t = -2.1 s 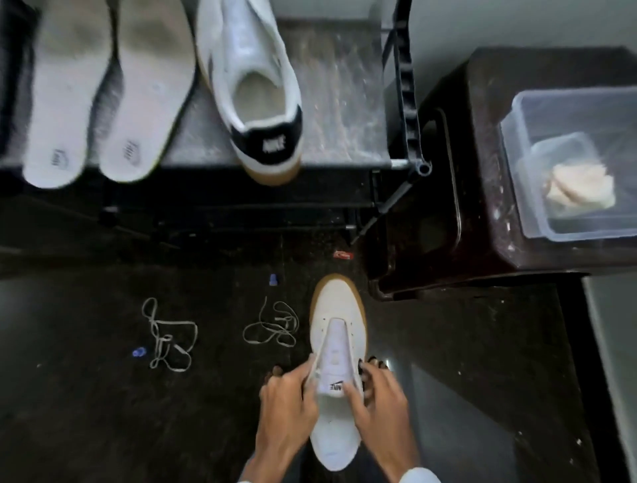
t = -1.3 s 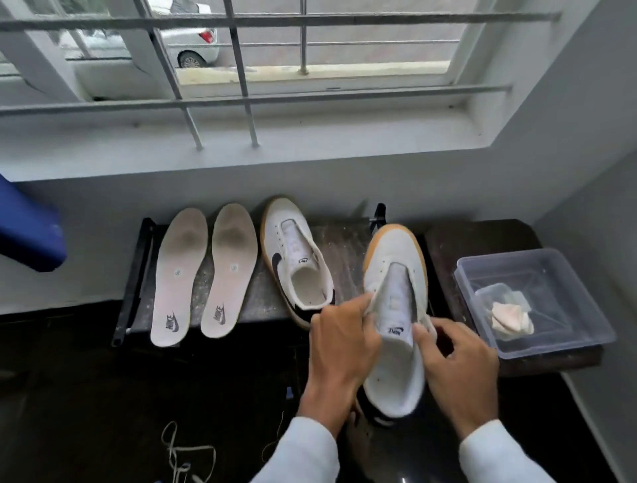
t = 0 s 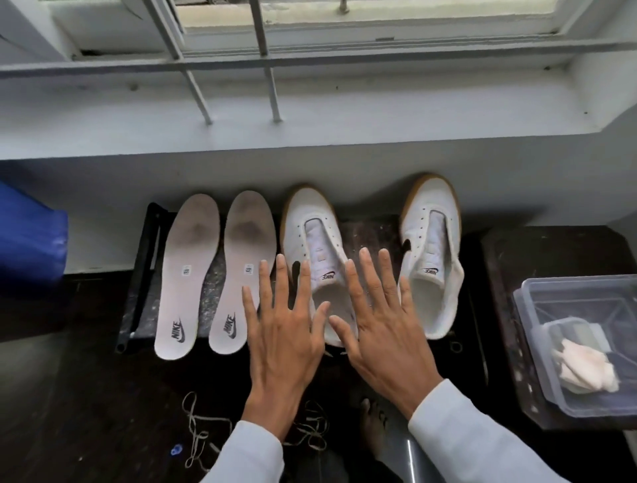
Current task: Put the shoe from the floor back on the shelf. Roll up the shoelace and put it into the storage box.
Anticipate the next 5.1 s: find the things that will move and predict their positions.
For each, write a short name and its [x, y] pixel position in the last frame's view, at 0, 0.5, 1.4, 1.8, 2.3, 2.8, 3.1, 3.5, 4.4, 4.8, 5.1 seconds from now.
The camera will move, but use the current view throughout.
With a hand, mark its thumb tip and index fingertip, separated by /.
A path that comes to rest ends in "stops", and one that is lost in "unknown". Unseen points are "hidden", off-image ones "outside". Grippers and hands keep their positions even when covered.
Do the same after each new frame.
white Nike sneaker: [431, 256] [431, 256] [431, 256] [431, 256] [432, 256] [401, 258] [392, 266] [391, 265] [391, 271] stops
left hand: [323, 304]/[300, 262] [312, 285]/[299, 266] [333, 269]/[312, 237] [417, 272]/[408, 242] [407, 271]/[402, 253] [374, 278]/[378, 269] [370, 285]/[372, 274] [376, 280]/[367, 263] [402, 349]/[374, 312] outside/[329, 457] outside
right hand: [335, 315]/[356, 260] [339, 266]/[348, 258] [371, 271]/[384, 241] [419, 291]/[437, 248] [445, 267]/[453, 260] [429, 263]/[426, 270] [420, 269]/[419, 279] [415, 271]/[421, 284] [431, 331]/[432, 301] [379, 451]/[388, 412] outside/[331, 458]

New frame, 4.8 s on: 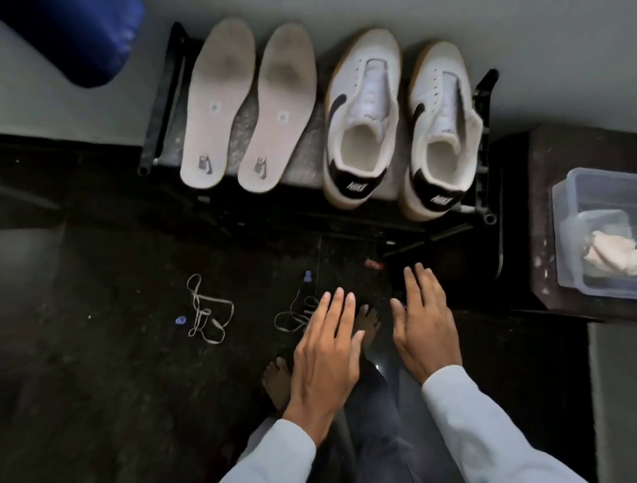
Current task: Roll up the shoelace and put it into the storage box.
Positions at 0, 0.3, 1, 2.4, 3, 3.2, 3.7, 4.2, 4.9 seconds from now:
white shoelace: [297, 315] [297, 315] [298, 320] outside hidden hidden hidden hidden hidden
left hand: [359, 331]/[350, 296] [309, 377]/[297, 345] [278, 332]/[271, 321] outside unknown
right hand: [397, 301]/[410, 271] [324, 354]/[340, 317] [288, 302]/[299, 308] outside unknown

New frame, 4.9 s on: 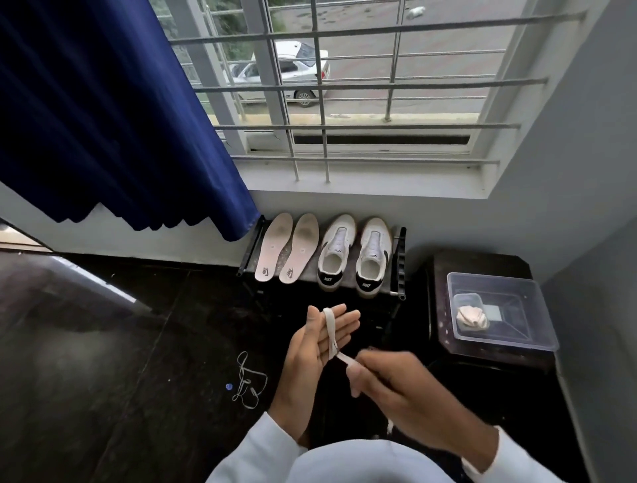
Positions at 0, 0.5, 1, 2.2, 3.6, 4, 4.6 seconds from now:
white shoelace: [332, 337] [319, 338] [310, 342] [296, 327] [293, 347] [263, 346] [303, 342]
left hand: [314, 310]/[349, 308] [288, 310]/[342, 323] [291, 316]/[333, 328] [264, 299]/[310, 307] [271, 314]/[314, 344] [251, 310]/[265, 353] [304, 311]/[291, 341]
right hand: [346, 366]/[355, 394] [319, 334]/[314, 343] [311, 296]/[316, 320] [298, 348]/[295, 372] [287, 312]/[295, 321] [271, 331]/[259, 326] [303, 333]/[296, 331]

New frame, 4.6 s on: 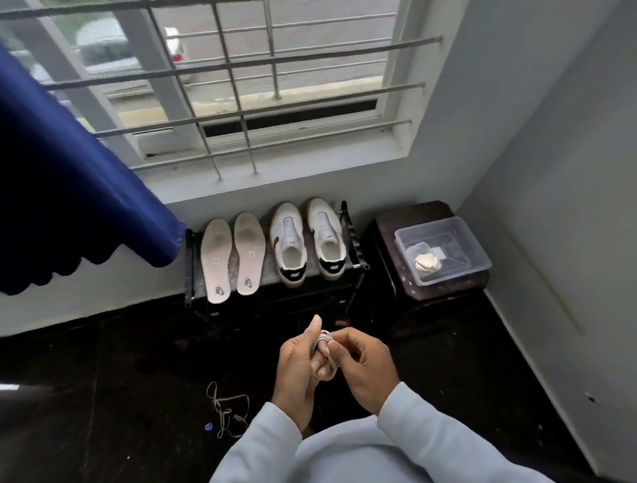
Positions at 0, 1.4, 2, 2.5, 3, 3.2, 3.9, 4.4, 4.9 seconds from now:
white shoelace: [324, 351] [447, 251] [447, 252] stops
left hand: [322, 319]/[326, 357] [454, 241]/[450, 243] [458, 245]/[451, 243] [436, 279]/[415, 268] [321, 397]/[299, 383] [275, 430]/[256, 421] [227, 434]/[219, 433] [226, 441]/[224, 438] [221, 442]/[223, 439]
right hand: [327, 342]/[319, 343] [453, 243]/[451, 249] [454, 250]/[452, 245] [432, 285]/[432, 271] [332, 375]/[331, 341] [290, 400]/[288, 365] [227, 417]/[223, 401] [231, 429]/[226, 424] [224, 428]/[227, 424]

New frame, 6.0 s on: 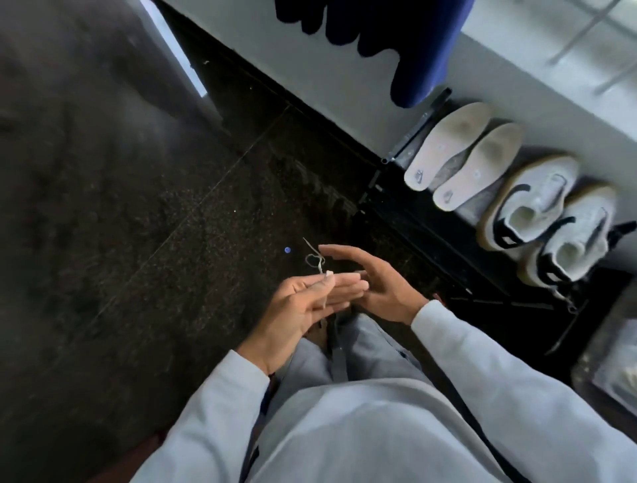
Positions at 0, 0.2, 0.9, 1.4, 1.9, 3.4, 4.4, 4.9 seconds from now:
white shoelace: [323, 279] [357, 322] [568, 426] outside outside outside outside outside
left hand: [331, 276]/[358, 278] [369, 327]/[397, 324] [585, 399]/[624, 404] outside outside outside outside outside
right hand: [346, 292]/[325, 249] [342, 324]/[328, 298] outside outside outside outside outside outside

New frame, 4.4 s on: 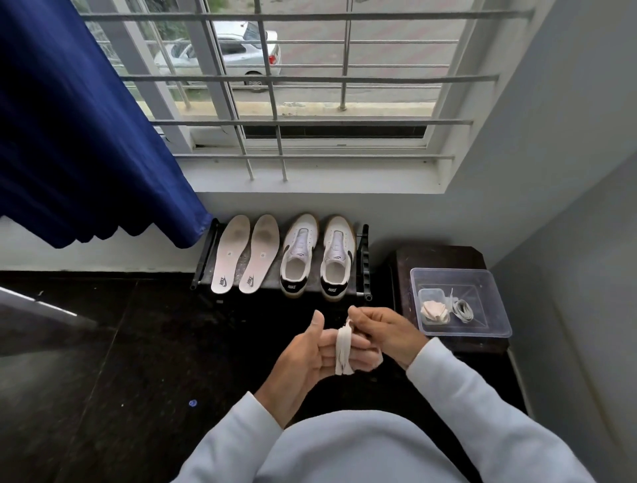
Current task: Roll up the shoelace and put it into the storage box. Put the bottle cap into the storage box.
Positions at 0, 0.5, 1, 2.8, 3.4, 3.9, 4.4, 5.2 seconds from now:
white shoelace: [343, 350] [329, 356] [314, 336] [391, 342] [538, 284] [520, 287] [505, 290] [455, 323]
left hand: [318, 314]/[366, 346] [323, 330]/[349, 346] [297, 311]/[335, 314] [392, 322]/[393, 355] [470, 294]/[472, 301] [433, 317]/[431, 312] [430, 316]/[416, 300] [255, 424]/[241, 400]
right hand: [342, 308]/[347, 335] [344, 321]/[348, 350] [333, 350]/[328, 375] [387, 341]/[387, 336] [518, 301]/[514, 305] unknown

